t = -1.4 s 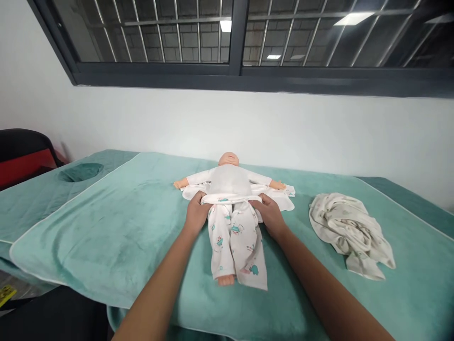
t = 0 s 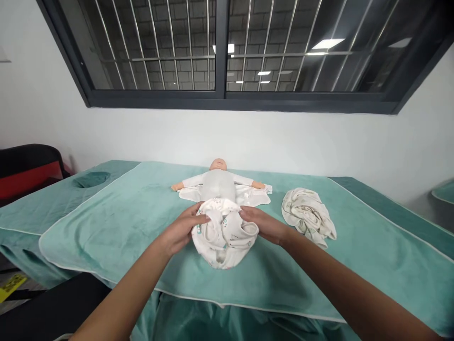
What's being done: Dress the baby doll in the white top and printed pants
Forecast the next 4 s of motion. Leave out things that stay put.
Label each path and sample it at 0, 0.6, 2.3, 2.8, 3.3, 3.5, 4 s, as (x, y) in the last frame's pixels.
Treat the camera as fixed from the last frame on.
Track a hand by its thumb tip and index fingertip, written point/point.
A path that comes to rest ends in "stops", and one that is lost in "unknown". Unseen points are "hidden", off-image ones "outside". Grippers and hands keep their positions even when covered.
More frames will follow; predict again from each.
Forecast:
baby doll: (219, 185) hidden (218, 171) (173, 172) (163, 175) stops
white pants with teal print: (223, 234) (230, 211) (193, 220) (193, 220) (193, 220) (193, 220) (204, 224)
white baby shirt: (252, 196) (252, 196) (252, 196) (252, 196) (252, 196) (252, 196) (231, 188)
right hand: (241, 213)/(230, 217) (231, 158)/(237, 162) (216, 151)/(216, 156) (179, 152)/(181, 155) (175, 157)/(177, 162) (198, 166)/(205, 174) (207, 195)/(206, 195)

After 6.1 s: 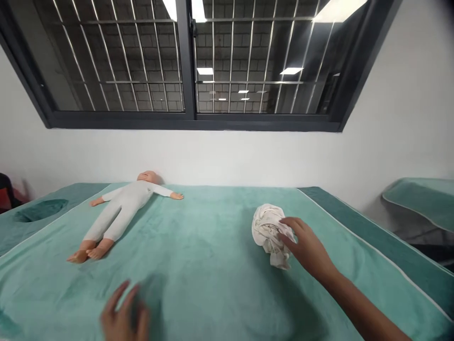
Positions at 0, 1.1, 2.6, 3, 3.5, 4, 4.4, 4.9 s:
cream patterned baby top: (268, 225) (302, 213) (188, 222) (194, 217) stops
right hand: (280, 234)/(278, 227) (318, 175)/(313, 175) (199, 210)/(202, 199) (203, 208)/(206, 199) (233, 204)/(237, 207) (245, 192)/(245, 192) (243, 194)/(246, 194) (246, 192)/(249, 191)

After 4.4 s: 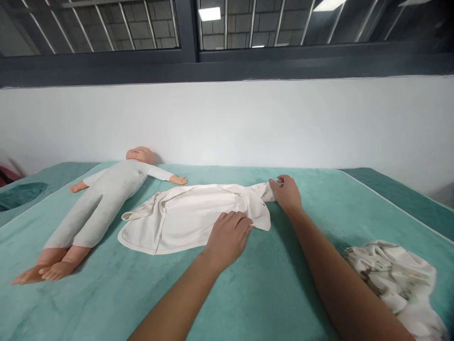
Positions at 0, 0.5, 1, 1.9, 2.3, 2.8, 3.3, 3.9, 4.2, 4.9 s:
left hand: (250, 228)/(251, 228) (244, 221)/(246, 226) (240, 200)/(233, 195) (243, 182)/(239, 175) (244, 184)/(238, 170) (241, 188)/(240, 174) (243, 184)/(239, 172) (256, 231)/(252, 218) (238, 232)/(241, 234) (136, 213)/(141, 206)
right hand: (272, 181)/(275, 180) (279, 179)/(282, 178) (271, 181)/(276, 187) (282, 176)/(282, 173) (272, 182)/(273, 171) (267, 184)/(273, 178) (275, 177)/(273, 170) (257, 196)/(261, 198) (263, 198)/(262, 195) (188, 219)/(186, 207)

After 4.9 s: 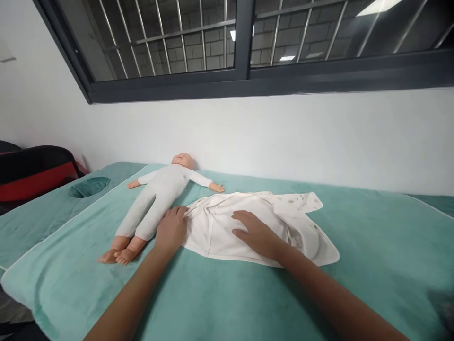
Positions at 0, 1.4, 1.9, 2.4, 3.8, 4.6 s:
baby doll: (165, 188) (159, 186) (167, 176) (257, 204) (260, 210) (257, 212)
cream patterned baby top: (245, 227) (223, 220) (223, 220) (223, 220) (219, 230) (209, 223)
left hand: (185, 216)/(187, 210) (147, 181)/(146, 187) unknown

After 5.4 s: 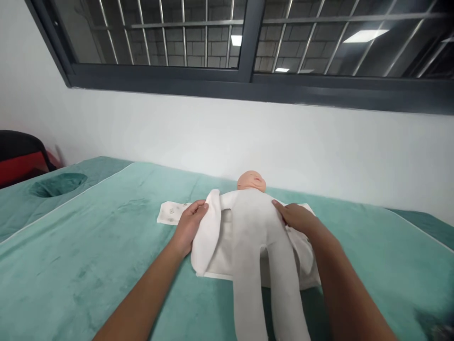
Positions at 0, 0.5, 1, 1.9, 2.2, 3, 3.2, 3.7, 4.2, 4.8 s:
baby doll: (255, 227) hidden hidden (227, 231) (228, 229) (221, 228) (222, 228) (223, 227) (218, 215) (210, 215)
cream patterned baby top: (216, 242) (222, 225) (234, 211) (217, 231) (208, 221) (206, 224) (208, 225) (213, 228) (272, 249) (257, 247)
left hand: (209, 205)/(211, 205) (228, 182)/(227, 177) (268, 241)/(268, 232) (193, 278)/(196, 278) (151, 212)/(147, 213) (203, 258)/(205, 239) (209, 263)/(210, 245) (240, 270)/(242, 278) (270, 211)/(277, 206) (257, 200)/(259, 200)

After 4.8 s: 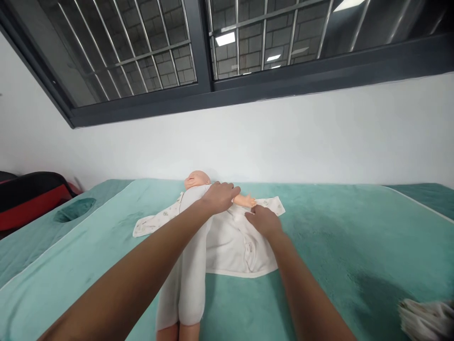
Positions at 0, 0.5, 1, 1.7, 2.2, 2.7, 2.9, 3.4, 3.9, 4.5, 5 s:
baby doll: (193, 218) (200, 216) (198, 233) stops
cream patterned baby top: (234, 242) (237, 236) (214, 207) (204, 217) (208, 227) (212, 228) (212, 228) (210, 225) (202, 226) (189, 227) (192, 227)
left hand: (229, 199)/(232, 198) (239, 205)/(240, 196) unknown
right hand: (249, 212)/(255, 214) (246, 191)/(249, 196) (206, 227)/(199, 209) (194, 242)/(196, 247) (243, 217)/(248, 223) (263, 204)/(273, 208) (271, 200)/(270, 201) (229, 209)/(228, 199) (220, 214)/(219, 202) (201, 232)/(199, 216) outside

